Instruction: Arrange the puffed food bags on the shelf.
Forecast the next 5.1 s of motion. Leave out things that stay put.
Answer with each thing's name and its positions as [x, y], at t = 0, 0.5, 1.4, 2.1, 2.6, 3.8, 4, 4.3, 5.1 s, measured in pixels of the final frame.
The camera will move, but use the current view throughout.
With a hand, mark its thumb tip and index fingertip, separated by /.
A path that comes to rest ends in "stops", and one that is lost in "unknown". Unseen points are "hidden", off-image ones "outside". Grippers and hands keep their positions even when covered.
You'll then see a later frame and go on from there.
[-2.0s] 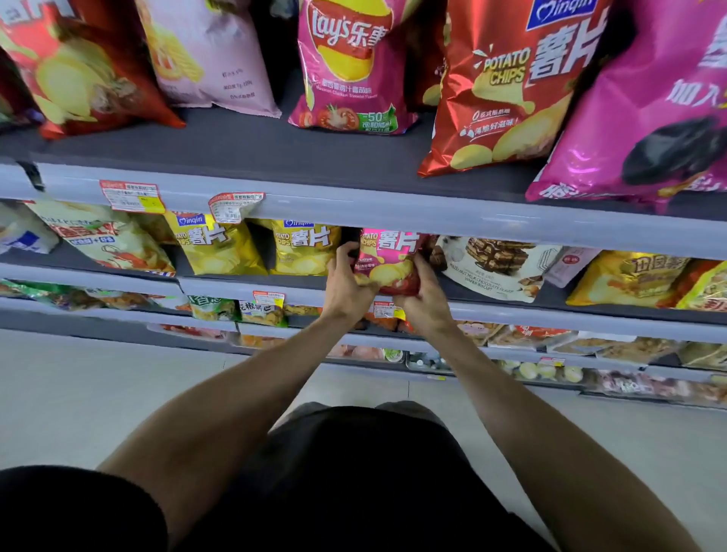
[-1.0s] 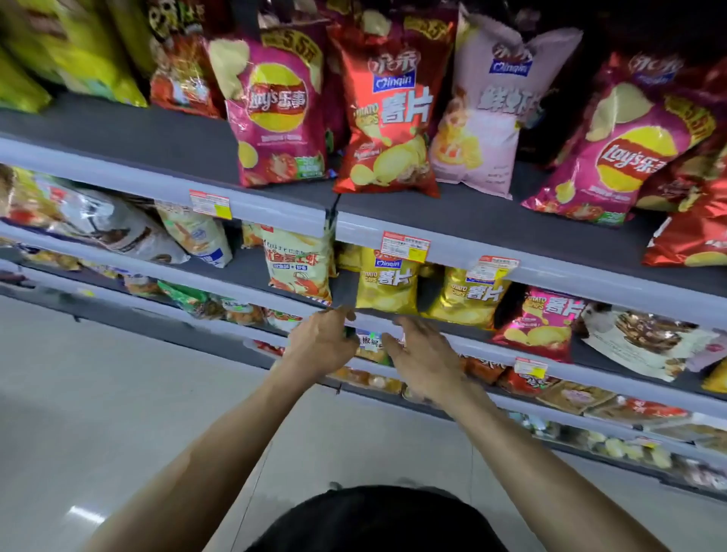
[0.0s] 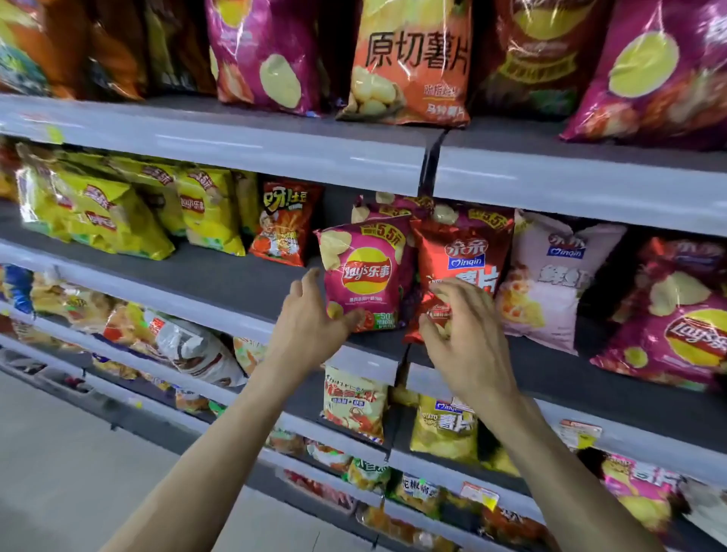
red Qinqin potato chip bag: [460, 271] [455, 283] [453, 285] [473, 297] [423, 290] [398, 312] [461, 322] [598, 340] [675, 316]
magenta Lay's chip bag: [676, 330] [676, 330] [695, 331] [667, 328] [590, 315] [459, 277] stops
magenta Lay's chip bag: [366, 273] [365, 272] [361, 249] stops
left hand: [362, 308]/[320, 269] [360, 298]/[336, 265] [490, 281]/[440, 270] [511, 299]/[454, 260] [457, 302]/[402, 256] [416, 317]/[378, 271] [483, 334]/[445, 284] [589, 395]/[569, 331] [658, 354]/[614, 311]
right hand: [426, 315]/[434, 288] [452, 330]/[496, 296] [667, 363]/outside [628, 340]/[691, 322] [571, 332]/[646, 294] [410, 357]/[445, 314] [443, 372]/[501, 334] [586, 386]/[659, 366] [689, 363]/[720, 336]

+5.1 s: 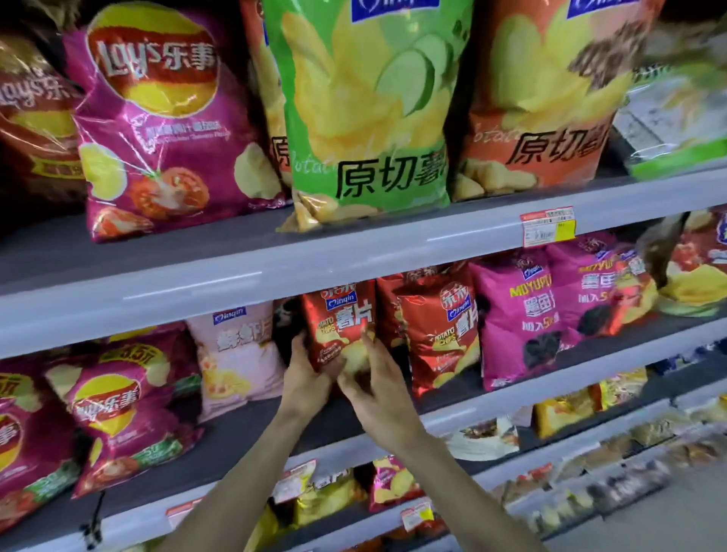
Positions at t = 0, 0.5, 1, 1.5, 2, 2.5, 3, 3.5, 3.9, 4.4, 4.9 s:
left hand: [343, 362]/[310, 337] [343, 411]/[335, 369] [476, 399]/[475, 357] [686, 370]/[666, 345] outside outside outside outside outside outside outside
right hand: [340, 372]/[367, 330] [369, 400]/[381, 357] [496, 395]/[502, 381] outside/[723, 353] outside outside outside outside outside outside outside

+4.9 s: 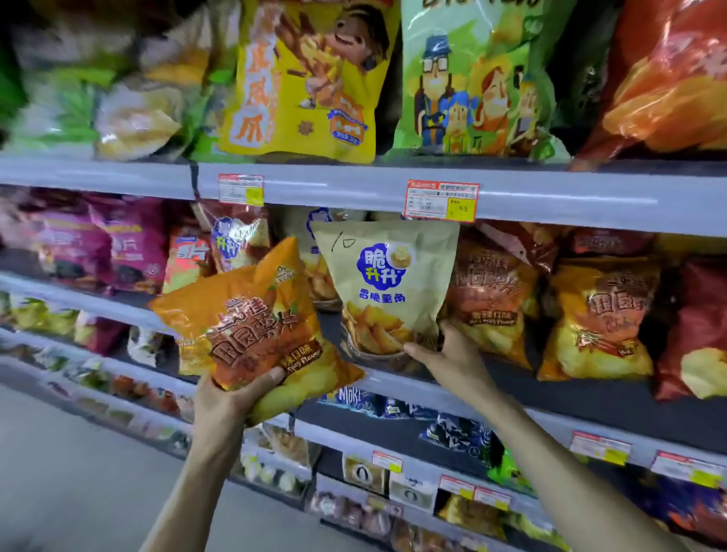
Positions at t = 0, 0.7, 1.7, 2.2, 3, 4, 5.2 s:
yellow-orange Oishi spicy chip bag: [259, 333] [356, 327] [472, 321] stops
cream potato wedge pouch marked 10: [386, 290] [347, 286] stops
yellow-orange Oishi spicy chip bag: [600, 319] [600, 319] [600, 319] [600, 319] [600, 319] [608, 317] [651, 334]
dark red Oishi chip bag: [695, 336] [695, 336] [695, 336] [695, 336] [695, 336] outside outside
left hand: [283, 377]/[256, 348] [359, 375]/[342, 330] [442, 375]/[428, 338] [471, 463]/[475, 422] [629, 417]/[601, 399] [649, 335]/[568, 299] [678, 369]/[596, 313]
right hand: [404, 344]/[415, 328] [431, 333]/[419, 324] [481, 377]/[510, 359] [529, 481]/[559, 456] outside [693, 379]/outside [702, 375]/outside

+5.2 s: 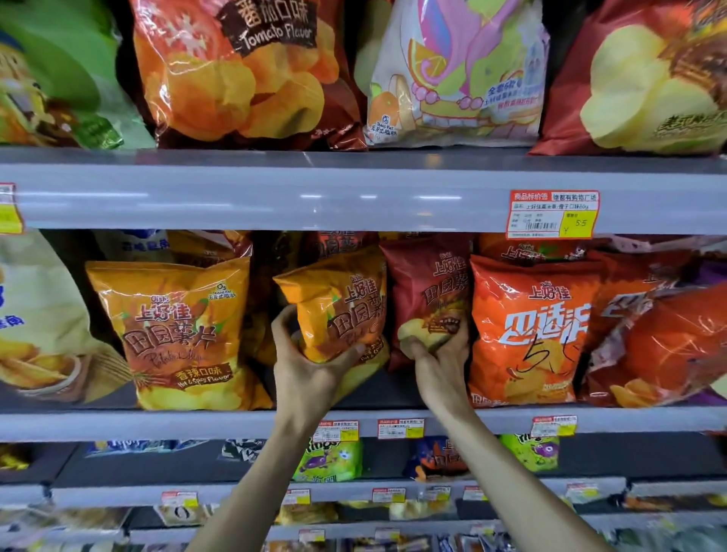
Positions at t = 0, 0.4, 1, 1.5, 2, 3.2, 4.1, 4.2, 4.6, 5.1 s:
yellow-orange Oishi spicy chip bag: [341, 319] [295, 348] [268, 365] [393, 304] [422, 302] [440, 280] stops
dark red Oishi chip bag: [429, 298] [418, 293] [344, 268] [329, 286] stops
red-orange Oishi tomato chip bag: [665, 347] [665, 347] [665, 347] [665, 347] [665, 347] [665, 347] [665, 347] [665, 347] [691, 342] [684, 343]
left hand: [366, 346]/[302, 305] [328, 397]/[254, 351] [295, 414]/[226, 357] [409, 338]/[354, 288] [422, 345]/[396, 333] [384, 396]/[387, 364] [531, 427]/[495, 367] [537, 430]/[495, 367] [560, 384]/[501, 343] [569, 401]/[495, 340]
right hand: [406, 342]/[464, 312] [394, 335]/[457, 299] [349, 323]/[368, 301] [422, 357]/[429, 333] [408, 366]/[445, 323] [415, 383]/[415, 371] [692, 456]/[681, 424] [725, 448]/[705, 421] [699, 401]/[726, 362] [674, 395]/[713, 339]

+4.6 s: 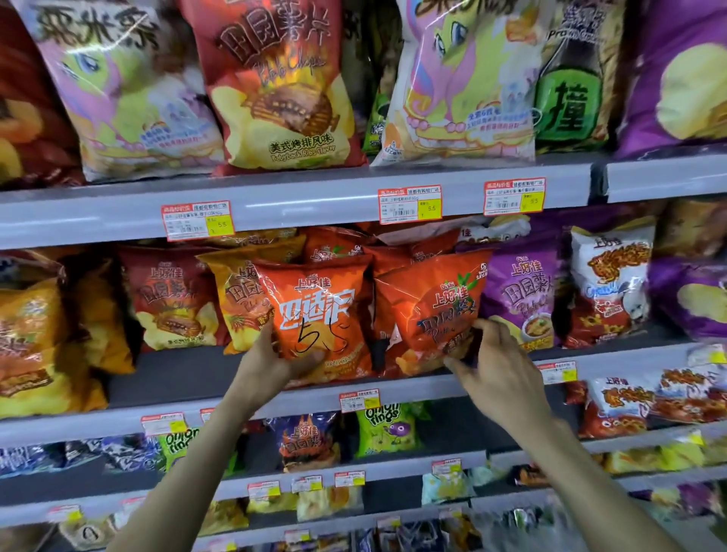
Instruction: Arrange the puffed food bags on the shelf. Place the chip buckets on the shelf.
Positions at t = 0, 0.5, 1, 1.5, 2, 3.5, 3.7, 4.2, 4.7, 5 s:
bright orange snack bag marked 5: [318, 320] [297, 324] [195, 360] [297, 344] [420, 306] [424, 310] [423, 314] [427, 306] stops
red-orange Oishi tomato chip bag: [435, 312] [435, 314] [332, 319] [306, 320] stops
left hand: [324, 358]/[296, 330] [315, 369]/[277, 327] [217, 414]/[186, 363] [308, 404]/[275, 347] [433, 345]/[387, 298] [400, 384]/[380, 332] [396, 378]/[378, 332] [416, 403]/[400, 374] [524, 362]/[495, 320] [544, 357]/[489, 303]
right hand: [445, 360]/[474, 327] [428, 358]/[471, 309] [337, 358]/[363, 329] [389, 358]/[382, 342] [427, 348]/[451, 315] [436, 360]/[461, 333] [436, 362]/[462, 336] [473, 372]/[475, 342] [559, 358]/[552, 331] [609, 355]/[615, 333]

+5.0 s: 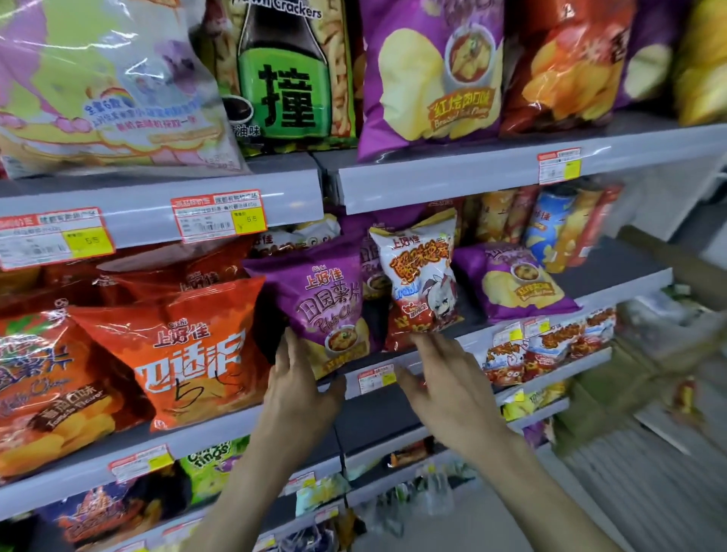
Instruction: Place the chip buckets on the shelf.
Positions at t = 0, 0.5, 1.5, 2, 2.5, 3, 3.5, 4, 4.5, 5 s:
purple Oishi potato chip bag: [318, 307] [321, 304] [347, 329] [246, 382] [212, 440] [400, 309] [427, 270] [415, 272] [418, 273] [421, 274]
white Oishi crab snack bag: [418, 280] [419, 279] [422, 283] [365, 294] [317, 302] [303, 307] stops
purple Oishi potato chip bag: [513, 281] [513, 281] [513, 281] [513, 281] [513, 281] [513, 281] [513, 281] [512, 277] [515, 277] [538, 272]
left hand: [341, 376]/[286, 322] [358, 318]/[289, 308] [384, 370]/[323, 336] [317, 413]/[220, 398] [285, 494]/[187, 461] [421, 356]/[366, 318] [452, 296]/[399, 276] [432, 295]/[382, 261] [412, 312]/[390, 282] [427, 318]/[395, 281]
right hand: [399, 366]/[411, 338] [425, 316]/[447, 277] [432, 298]/[430, 277] [370, 313]/[378, 286] [317, 321]/[335, 289] [448, 285]/[439, 279] [513, 286]/[514, 271] [517, 280]/[529, 257] [517, 280]/[533, 253] [460, 299]/[460, 260]

